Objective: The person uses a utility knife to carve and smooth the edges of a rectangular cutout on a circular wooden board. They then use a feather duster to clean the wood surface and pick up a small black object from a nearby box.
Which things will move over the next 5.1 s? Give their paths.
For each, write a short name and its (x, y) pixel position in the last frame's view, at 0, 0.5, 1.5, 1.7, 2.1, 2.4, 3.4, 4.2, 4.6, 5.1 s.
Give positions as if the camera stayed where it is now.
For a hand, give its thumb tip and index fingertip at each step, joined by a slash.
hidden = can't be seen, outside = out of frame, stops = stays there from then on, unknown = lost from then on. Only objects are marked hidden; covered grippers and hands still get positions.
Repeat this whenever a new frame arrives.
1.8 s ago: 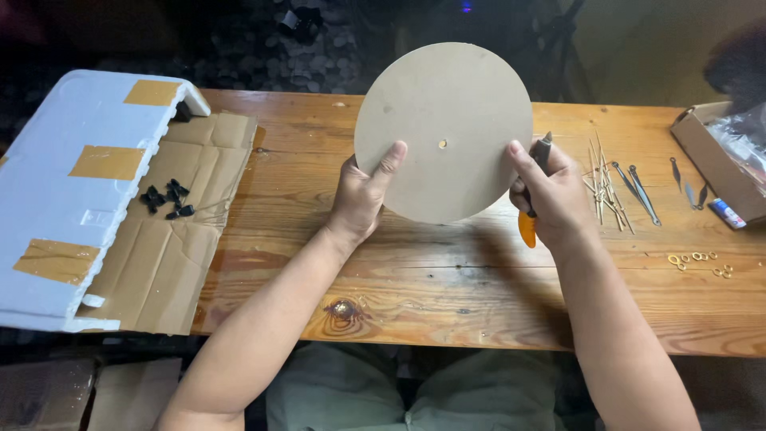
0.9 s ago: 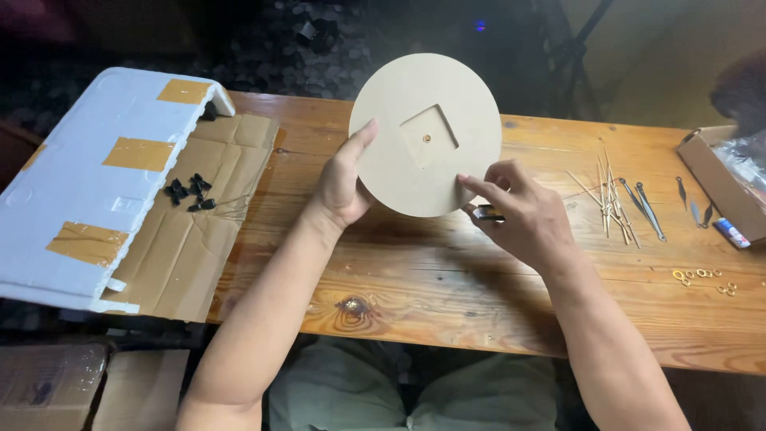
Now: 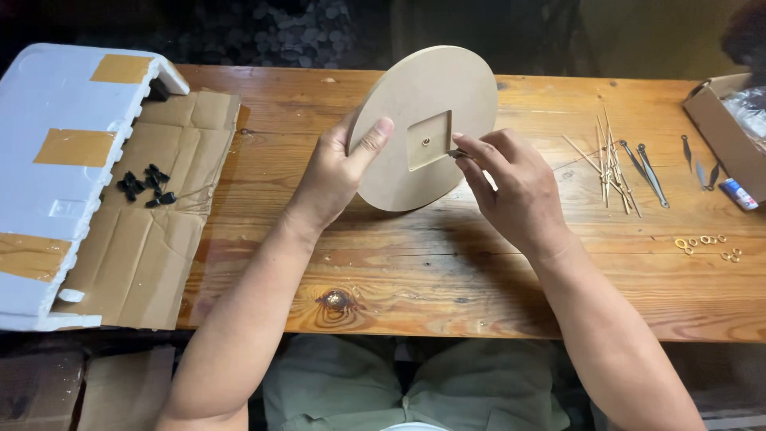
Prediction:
round wooden board: (424, 129) (432, 139) (436, 142) (436, 142) (438, 142) (437, 143) (436, 141) (437, 141) (447, 135) (446, 135)
orange and black utility knife: (469, 158) (466, 156) (484, 159) (487, 160) (489, 160) (489, 161) (457, 156) (464, 169) (475, 169) (473, 176)
left hand: (395, 118)/(406, 120) (403, 125)/(406, 137) (408, 130)/(413, 133) (410, 130)/(415, 132) (409, 134)/(415, 135) (412, 135)/(417, 132) (413, 135)/(417, 130) (412, 141)/(416, 134) (419, 146)/(422, 135) (418, 145)/(418, 137)
right hand: (463, 156)/(456, 141) (461, 155)/(459, 145) (468, 156)/(459, 148) (464, 155)/(456, 150) (468, 155)/(458, 149) (468, 155)/(459, 152) (467, 157)/(464, 151) (457, 162)/(458, 157) (460, 158)/(468, 152) (455, 162)/(465, 159)

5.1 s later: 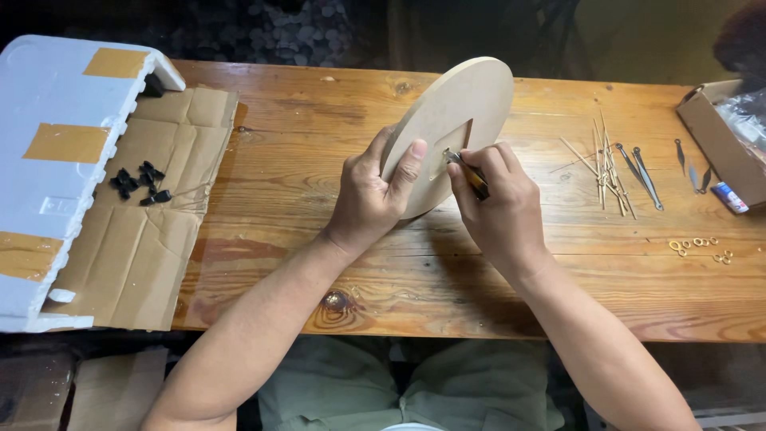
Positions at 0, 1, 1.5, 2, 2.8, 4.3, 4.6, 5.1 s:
orange and black utility knife: (473, 177) (479, 174) (480, 174) (477, 203) (465, 175) (475, 173) stops
left hand: (420, 145)/(420, 137) (429, 150)/(429, 136) (429, 154)/(429, 138) (429, 155)/(429, 147) (423, 143)/(422, 135) (427, 148)/(418, 155) (434, 150)/(425, 155) (425, 148)/(414, 144)

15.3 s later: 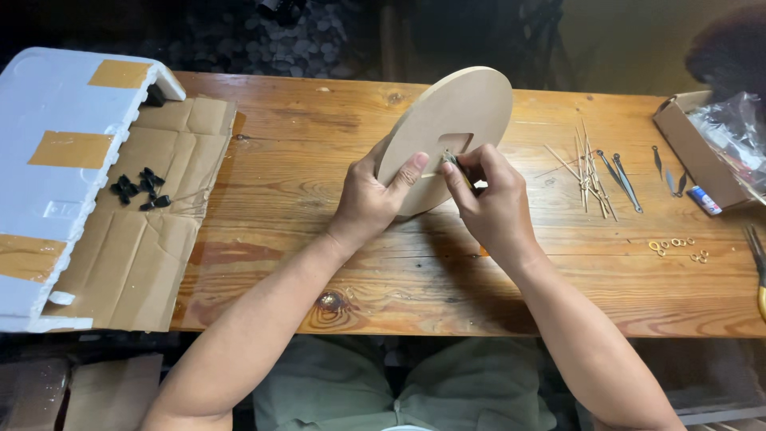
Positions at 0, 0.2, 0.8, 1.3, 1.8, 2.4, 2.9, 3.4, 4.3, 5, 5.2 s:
orange and black utility knife: (467, 183) (465, 176) (467, 175) (470, 174) (468, 211) (464, 213) (465, 212) (464, 209) (497, 152) (487, 152) (521, 141)
left hand: (427, 154)/(418, 146) (425, 154)/(418, 142) (426, 159)/(419, 147) (429, 163)/(420, 150) (428, 164)/(422, 145) (428, 161)/(422, 151) (431, 163)/(423, 154) (427, 161)/(420, 150) (418, 150)/(410, 143) (422, 155)/(413, 150) (413, 142)/(403, 146)
right hand: (449, 165)/(462, 163) (448, 164)/(462, 162) (449, 164)/(464, 161) (451, 163)/(467, 161) (447, 163)/(456, 163) (448, 166)/(457, 165) (449, 163)/(453, 166) (447, 158)/(447, 166) (449, 157)/(497, 145) (436, 162)/(493, 144) (485, 145)/(528, 134)

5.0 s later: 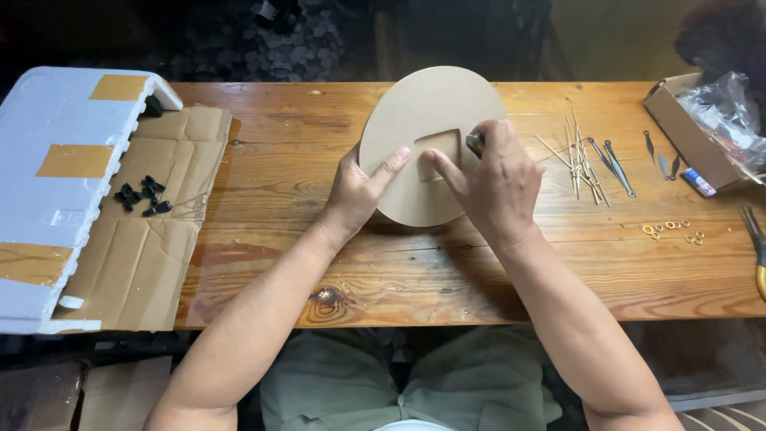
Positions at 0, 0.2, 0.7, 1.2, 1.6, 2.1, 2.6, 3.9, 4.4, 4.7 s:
round wooden board: (432, 146) (423, 141) (404, 127) (416, 130) (425, 135) (429, 136) (432, 135) (423, 131) stops
orange and black utility knife: (475, 144) (508, 132) (456, 150) (447, 162) (439, 153) (460, 173) (459, 199) (460, 168) (450, 160) (449, 164)
left hand: (410, 150)/(402, 145) (400, 137)/(392, 142) (385, 132)/(374, 140) (401, 142)/(391, 148) (409, 149)/(398, 154) (412, 154)/(399, 164) (412, 156)/(405, 163) (407, 146)/(396, 151) stops
right hand: (426, 156)/(480, 136) (474, 138)/(515, 125) (451, 152)/(446, 135) (440, 159)/(441, 153) (449, 159)/(446, 154) (443, 167)/(447, 161) (442, 170)/(438, 169) (443, 162)/(453, 153) (443, 157)/(447, 152) (440, 162)/(445, 157)

